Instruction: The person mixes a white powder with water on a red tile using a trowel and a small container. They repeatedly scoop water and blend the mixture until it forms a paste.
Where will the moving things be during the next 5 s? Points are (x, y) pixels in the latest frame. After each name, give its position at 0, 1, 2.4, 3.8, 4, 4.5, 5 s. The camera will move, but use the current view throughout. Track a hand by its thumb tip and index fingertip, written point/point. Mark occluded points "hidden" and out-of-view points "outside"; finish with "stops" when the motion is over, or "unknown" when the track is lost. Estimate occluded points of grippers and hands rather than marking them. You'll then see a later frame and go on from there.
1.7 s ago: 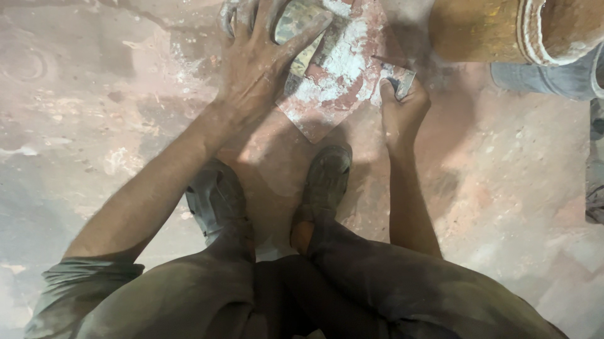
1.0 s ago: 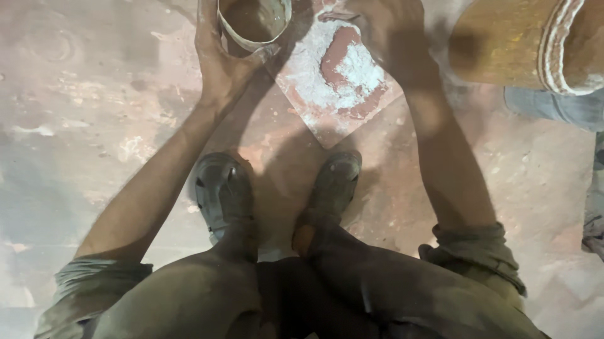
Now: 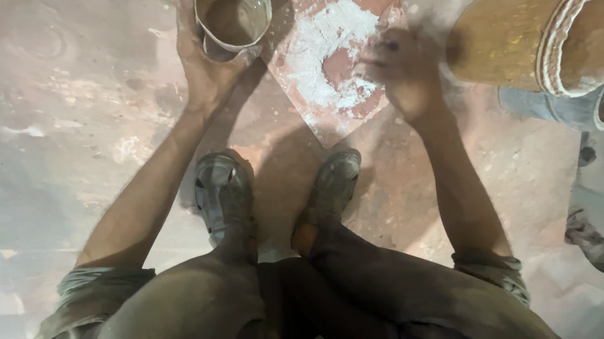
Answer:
small metal scraper trowel: (376, 58) (395, 59) (386, 122) (370, 110) (374, 116) (386, 74) (408, 68)
left hand: (260, 46)/outside (255, 41)/outside (289, 101)/(262, 68) (294, 100)/(263, 80) (295, 97)/(261, 77) (297, 100)/(269, 76) (298, 101)/(271, 81)
right hand: (378, 66)/(367, 72) (407, 63)/(402, 51) (384, 117)/(393, 110) (369, 137)/(367, 122) (378, 147)/(372, 128) (399, 85)/(392, 76) (411, 89)/(420, 80)

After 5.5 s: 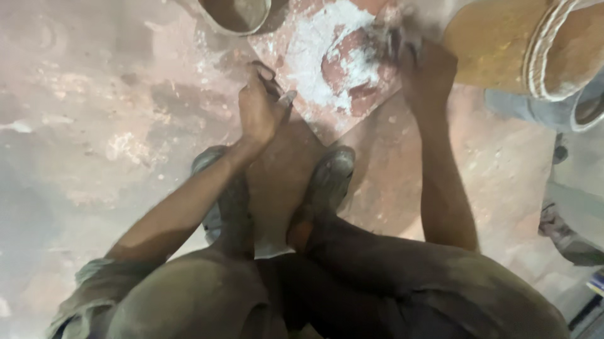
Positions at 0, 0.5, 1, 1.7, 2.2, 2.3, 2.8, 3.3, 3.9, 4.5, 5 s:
small round water container: (234, 13) (234, 13) (234, 13) (234, 13) (227, 13) (228, 17) (260, 24) (308, 43) (322, 48) (318, 45) (317, 44)
small metal scraper trowel: (394, 42) (376, 84) (384, 102) (347, 55) (365, 71) (367, 72) (370, 64) (388, 80) (389, 70) (388, 70) (388, 63)
left hand: (292, 92)/(267, 74) (293, 95)/(269, 77) (293, 94)/(270, 76) (252, 52)/(197, 33) (254, 33)/outside (256, 33)/outside (275, 47)/outside (301, 69)/(305, 6) (324, 72)/(352, 42) (327, 70)/(352, 43) (322, 72)/(347, 38)
right hand: (402, 48)/(407, 51) (373, 85)/(381, 77) (383, 102)/(412, 86) (354, 57)/(347, 53) (367, 82)/(354, 80) (373, 80)/(361, 80) (368, 75)/(364, 78) (380, 86)/(378, 85) (388, 82)/(390, 77) (390, 85)/(388, 67) (391, 78)/(386, 62)

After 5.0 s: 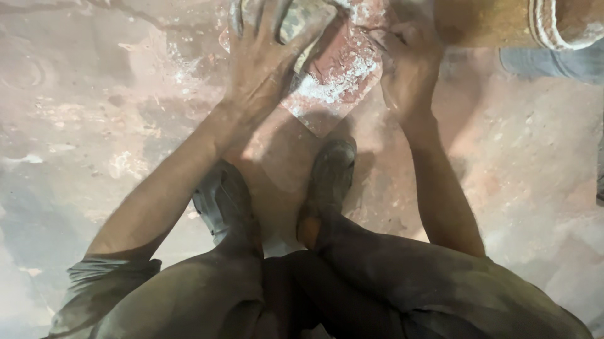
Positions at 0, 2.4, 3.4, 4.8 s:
small round water container: (291, 26) hidden (182, 13) (182, 13)
small metal scraper trowel: (379, 34) (304, 38) (310, 60) (397, 32)
right hand: (386, 50)/(376, 33) (310, 51)/(310, 43) (328, 86)/(330, 83) (387, 41)/(395, 29)

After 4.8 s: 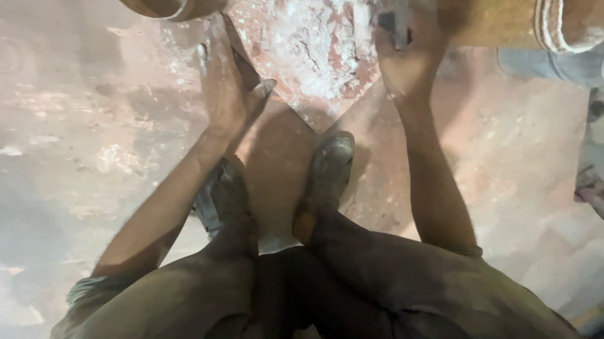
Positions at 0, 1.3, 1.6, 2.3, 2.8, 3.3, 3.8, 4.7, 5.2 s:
small metal scraper trowel: (393, 25) (357, 109) (352, 80) (343, 30) (344, 19) (340, 38) (352, 31) outside (368, 36)
left hand: (273, 84)/(215, 20) (276, 81)/(218, 21) (276, 81)/(221, 19) (275, 79)/(218, 20) (275, 79)/(219, 18) (275, 79)/(213, 16) (275, 79)/(216, 13) (276, 81)/(217, 17) (223, 55)/(137, 38)
right hand: (382, 35)/(391, 23) (352, 113)/(362, 104) (340, 82)/(366, 68) (337, 38)/(337, 29) (350, 29)/(338, 24) (340, 48)/(336, 47) (357, 43)/(348, 33) (359, 9)/(353, 2) (377, 50)/(368, 34)

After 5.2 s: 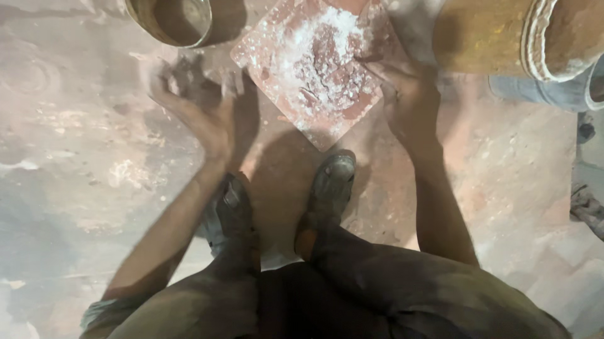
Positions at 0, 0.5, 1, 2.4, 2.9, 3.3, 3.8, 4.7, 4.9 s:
small round water container: (171, 19) (195, 35) (313, 65) (317, 55) (232, 33) (181, 26) (179, 20) stops
small metal scraper trowel: (373, 64) (377, 88) (395, 86) (402, 98) (363, 68) (377, 130) (374, 75) (369, 67) (362, 33)
left hand: (236, 77)/(158, 60) (228, 50)/(146, 9) (307, 97)/(308, 34) (323, 83)/(312, 22) (247, 54)/outside (206, 42)/outside (229, 59)/(151, 35) (286, 100)/(234, 57) (288, 105)/(234, 56)
right hand: (381, 77)/(373, 63) (378, 101)/(367, 91) (383, 91)/(381, 91) (396, 100)/(397, 92) (360, 73)/(367, 59) (376, 124)/(379, 120) (362, 80)/(371, 63) (374, 80)/(359, 60) (369, 34)/(366, 22)

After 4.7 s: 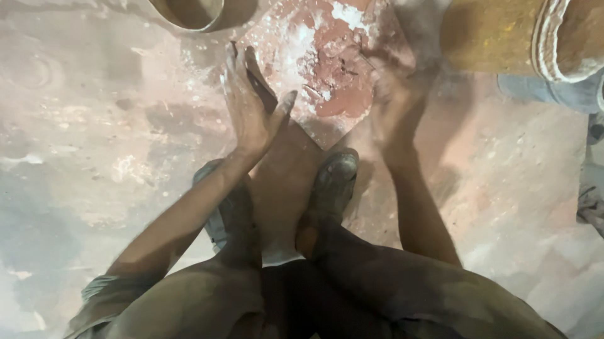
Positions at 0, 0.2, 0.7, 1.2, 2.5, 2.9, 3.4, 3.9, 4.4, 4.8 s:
small metal scraper trowel: (376, 61) (369, 27) (359, 33) (404, 91) (367, 58) (350, 127) (352, 86) (338, 65) (344, 59) (356, 25)
left hand: (292, 94)/(240, 51) (294, 99)/(240, 49) (294, 99)/(241, 52) (291, 97)/(243, 51) (295, 94)/(241, 57) (295, 102)/(240, 49) stops
right hand: (381, 75)/(366, 55) (376, 28)/(373, 16) (354, 30)/(355, 30) (399, 87)/(401, 76) (357, 66)/(360, 61) (346, 121)/(351, 110) (351, 77)/(348, 66) (335, 83)/(333, 65) (342, 82)/(333, 63) (357, 33)/(355, 15)

